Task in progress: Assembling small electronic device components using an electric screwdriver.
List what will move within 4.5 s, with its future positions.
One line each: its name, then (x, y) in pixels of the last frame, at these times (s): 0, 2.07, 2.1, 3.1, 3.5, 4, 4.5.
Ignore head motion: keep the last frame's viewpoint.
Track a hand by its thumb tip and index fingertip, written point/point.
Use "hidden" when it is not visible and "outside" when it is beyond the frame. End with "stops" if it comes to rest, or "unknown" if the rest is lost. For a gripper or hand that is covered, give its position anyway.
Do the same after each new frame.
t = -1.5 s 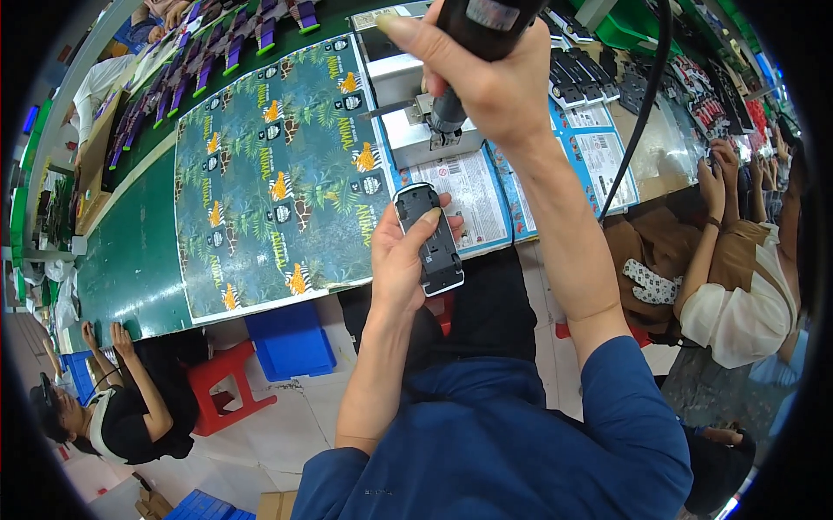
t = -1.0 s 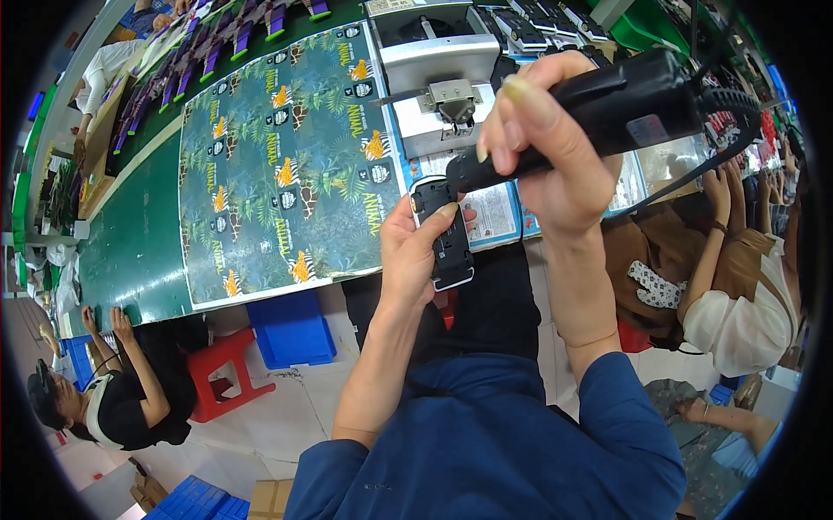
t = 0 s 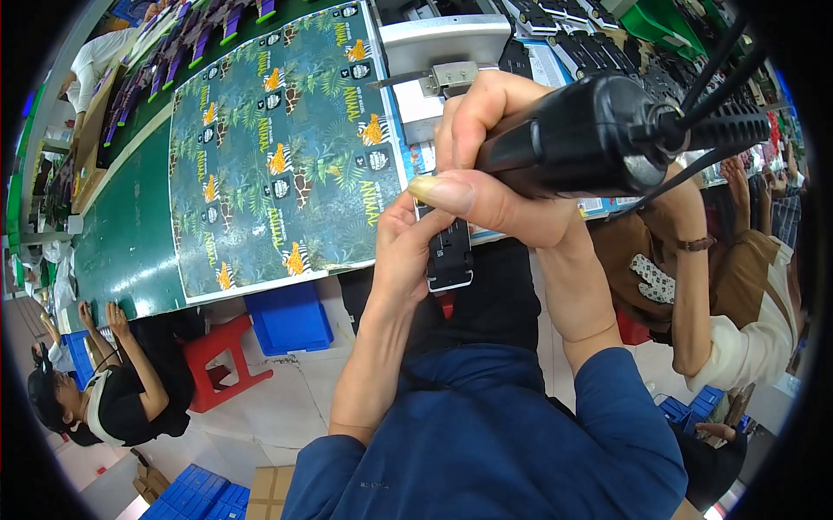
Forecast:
black electric screwdriver: (566, 140) (587, 206) (583, 201) (643, 236) (646, 229) (716, 273) (726, 208)
white toy car with black chassis: (446, 237) (412, 203) (412, 203) (329, 159) (143, 203) hidden hidden
white toy car with black chassis: hidden hidden hidden (540, 168) (540, 168) (565, 157) (542, 200)
left hand: (456, 206)/(456, 187) (430, 210)/(407, 158) (430, 209)/(408, 157) (344, 181)/(334, 132) (202, 218)/(182, 173) (553, 164)/(521, 138) (519, 204)/(501, 177)
right hand: (424, 191)/(462, 163) (456, 257)/(499, 218) (454, 260)/(498, 220) (708, 268)/(695, 214) (676, 252)/(661, 206) (711, 313)/(715, 264) (736, 196)/(733, 173)

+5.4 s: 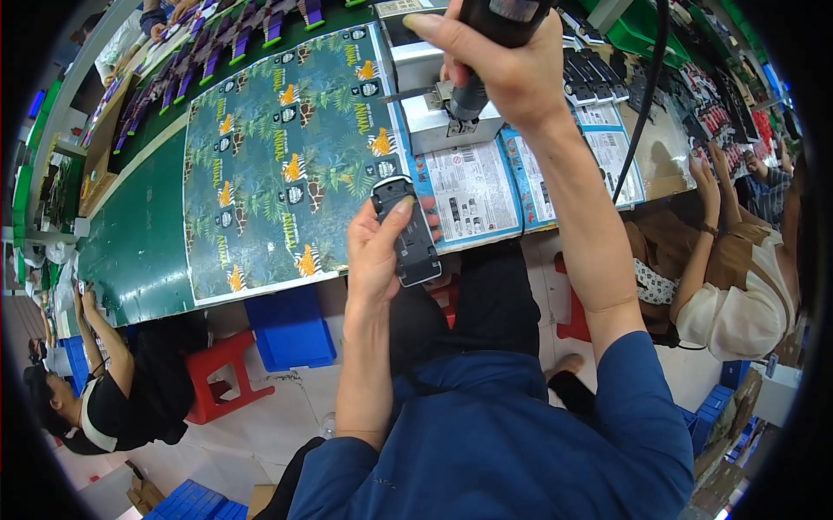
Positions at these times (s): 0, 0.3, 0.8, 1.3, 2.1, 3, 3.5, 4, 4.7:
black electric screwdriver: (492, 32) (580, 113) (537, 127) (533, 146) (535, 155) (475, 101) (503, 136) (626, 195) (621, 242)
white toy car with black chassis: (407, 231) (415, 229) (415, 230) (420, 232) (416, 232) (455, 256) (432, 281) (469, 224) (427, 207)
left hand: (406, 202)/(412, 194) (411, 200)/(417, 192) (415, 204)/(421, 190) (427, 205)/(431, 196) (413, 196)/(433, 190) (418, 216)/(448, 219) (360, 210)/(406, 205) (431, 215)/(434, 183) (477, 221)/(435, 170)
right hand: (415, 18)/(442, 40) (541, 86)/(526, 82) (432, 132)/(457, 134) (414, 189)/(451, 162) (412, 209)/(428, 150) (395, 193)/(413, 145) (413, 231)/(429, 167) (506, 227)/(542, 171) (682, 331)/(677, 256)

